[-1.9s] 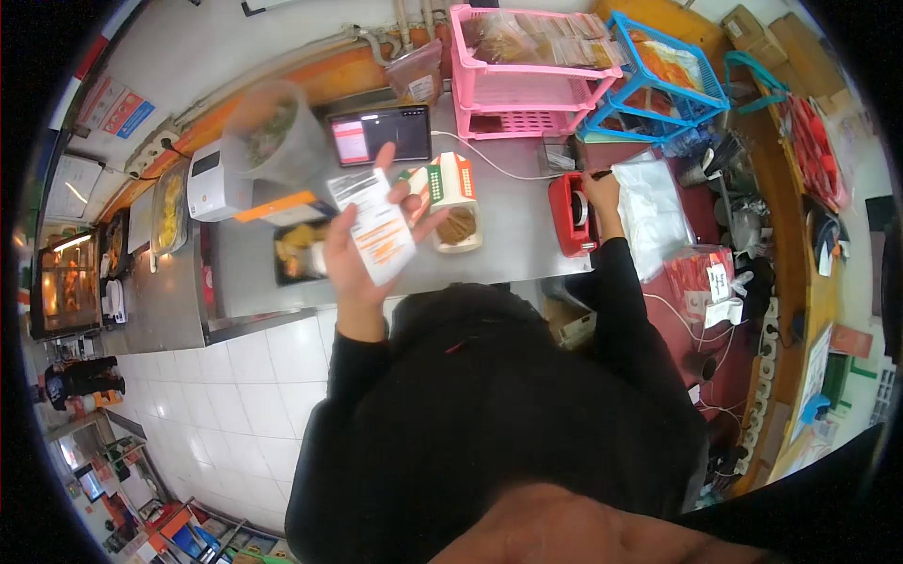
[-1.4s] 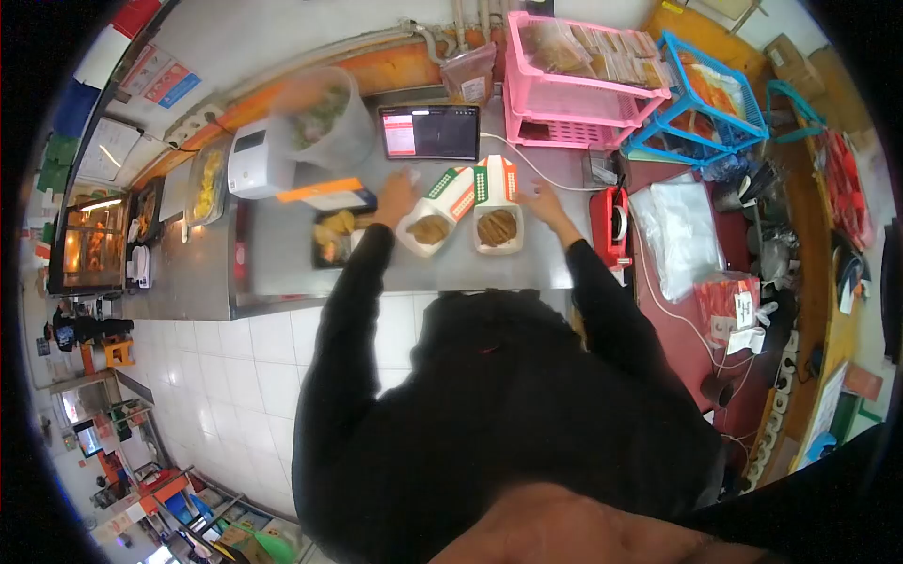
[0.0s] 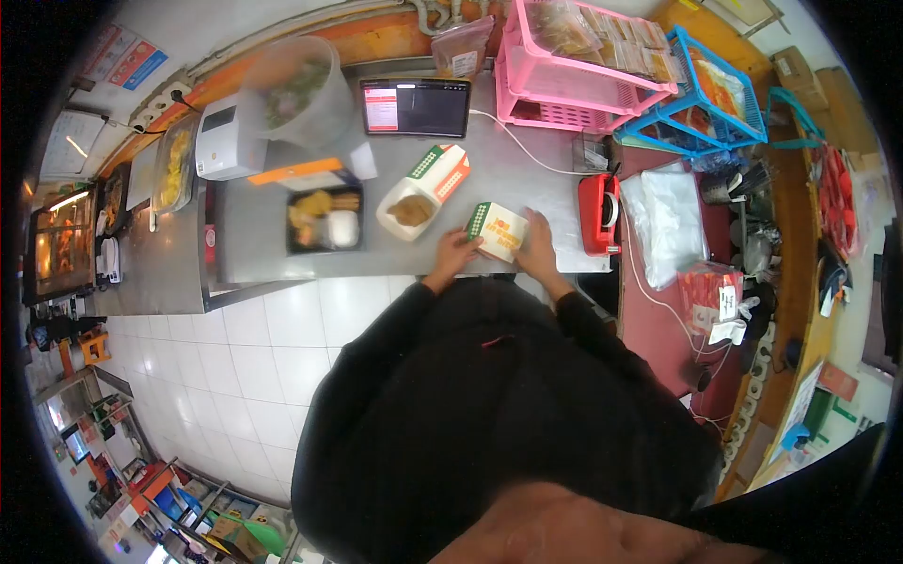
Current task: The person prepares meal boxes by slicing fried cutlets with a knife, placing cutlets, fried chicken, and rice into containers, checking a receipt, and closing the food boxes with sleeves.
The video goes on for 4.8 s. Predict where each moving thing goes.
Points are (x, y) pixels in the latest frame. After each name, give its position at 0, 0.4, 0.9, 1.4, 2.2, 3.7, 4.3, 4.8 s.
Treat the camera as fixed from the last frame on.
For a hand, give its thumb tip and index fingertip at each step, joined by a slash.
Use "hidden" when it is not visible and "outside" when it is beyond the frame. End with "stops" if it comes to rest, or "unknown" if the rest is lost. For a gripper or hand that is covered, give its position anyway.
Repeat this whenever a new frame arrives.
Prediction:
small white, green and orange burger box: (498, 231) (483, 229) (522, 201) (505, 196) stops
small white, green and orange burger box: (423, 193) (423, 193) (433, 183) (425, 210) (425, 244) (407, 236) (535, 190) (546, 198)
orange Mang Katsu meal box: (323, 214) (323, 214) (323, 214) (323, 214) (323, 214) (323, 214) (332, 215) (405, 207)
left hand: (480, 239)/(475, 234) (478, 246)/(473, 234) (427, 171)/(414, 158) (394, 199)/(397, 182) (404, 251)/(408, 255) (406, 231)/(400, 221) (285, 207)/(288, 205) (364, 173)/(341, 157)
right hand: (510, 247)/(528, 209) (481, 254)/(485, 206) (484, 228)/(490, 191) (455, 192)/(455, 192) (444, 257)/(452, 243) (400, 253)/(400, 205) (513, 207)/(549, 163) (401, 163)/(429, 140)

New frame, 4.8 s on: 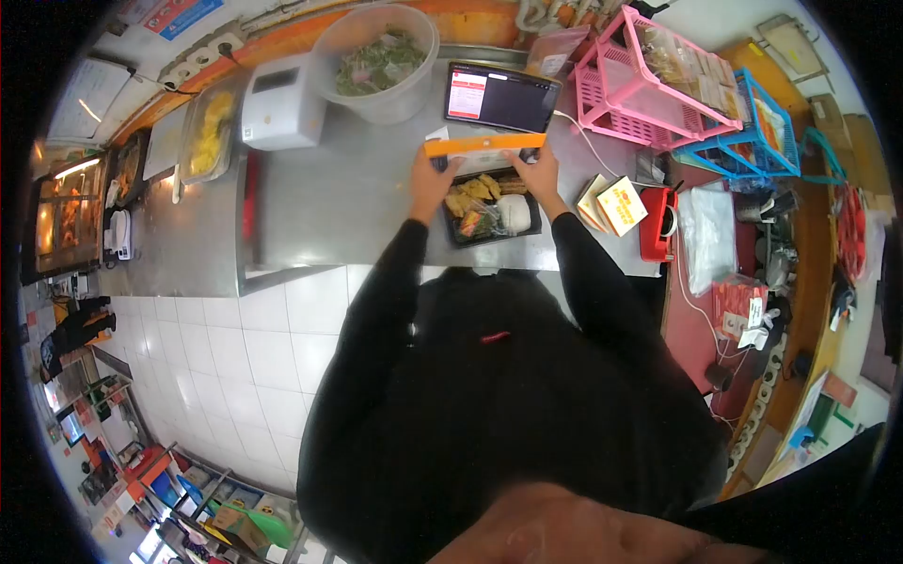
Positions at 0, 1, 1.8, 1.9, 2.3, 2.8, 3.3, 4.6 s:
orange Mang Katsu meal box: (490, 199) (504, 205) (512, 209) (513, 209) (503, 226) (499, 226) (500, 227) (584, 234)
left hand: (461, 159)/(435, 138) (449, 184)/(465, 197) (459, 232)/(457, 229) (464, 228)/(461, 225) (459, 243)/(459, 240) (455, 248)/(453, 234) (473, 206)/(458, 201) (556, 230)/(557, 225)
right hand: (505, 155)/(530, 136) (572, 169)/(562, 173) (561, 221)/(562, 214) (564, 219)/(557, 217) (554, 238)/(542, 235) (536, 238)/(544, 229) (541, 212)/(549, 208) (674, 236)/(673, 233)

